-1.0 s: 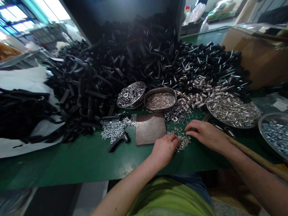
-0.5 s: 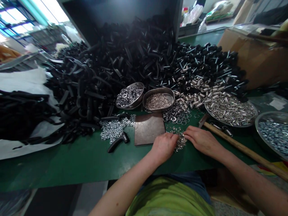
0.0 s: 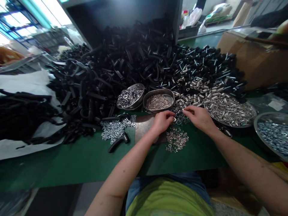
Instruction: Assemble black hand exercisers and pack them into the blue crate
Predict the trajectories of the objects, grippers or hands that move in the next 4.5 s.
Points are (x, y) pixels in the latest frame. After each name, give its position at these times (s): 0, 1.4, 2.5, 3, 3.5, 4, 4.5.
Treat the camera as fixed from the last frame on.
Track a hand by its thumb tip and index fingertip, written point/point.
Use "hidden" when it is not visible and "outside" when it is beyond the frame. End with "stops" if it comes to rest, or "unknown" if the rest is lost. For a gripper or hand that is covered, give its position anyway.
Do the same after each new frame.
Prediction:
left hand: (173, 118)/(175, 116) (170, 147)/(170, 146) (169, 148)/(170, 146) (147, 133)/(149, 131) (133, 124)/(134, 122) (161, 130)/(162, 132) (159, 160)/(165, 166)
right hand: (183, 111)/(182, 112) (175, 135)/(171, 137) (172, 129)/(172, 130) (176, 131)/(174, 131) (173, 126)/(172, 127) (167, 129)/(165, 130) (176, 136)/(170, 130)

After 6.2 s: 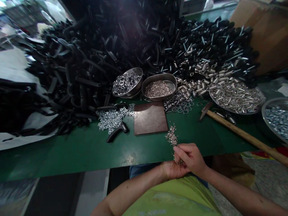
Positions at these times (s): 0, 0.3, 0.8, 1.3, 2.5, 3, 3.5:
bunch of small metal pins: (173, 143) (176, 159) (175, 157) (174, 161) (174, 161) (172, 163) (174, 165)
left hand: (182, 155)/(188, 151) (183, 159)/(190, 156) (178, 158)/(190, 157) (178, 158)/(189, 156) (178, 159)/(190, 160) unknown
right hand: (174, 148)/(178, 163) (175, 141)/(177, 155) (173, 136)/(168, 136) (165, 148)/(157, 142) (159, 142)/(162, 153) (159, 166)/(174, 171) (181, 136)/(183, 152)

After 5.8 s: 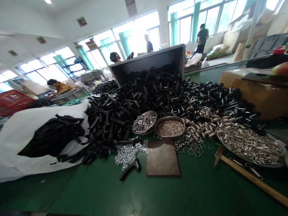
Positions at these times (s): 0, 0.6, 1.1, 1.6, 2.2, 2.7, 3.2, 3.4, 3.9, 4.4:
round metal bowl of washers: (144, 122) (144, 122) (144, 122) (144, 122) (144, 123) (144, 123) (144, 124) (144, 124) (182, 153) (209, 156)

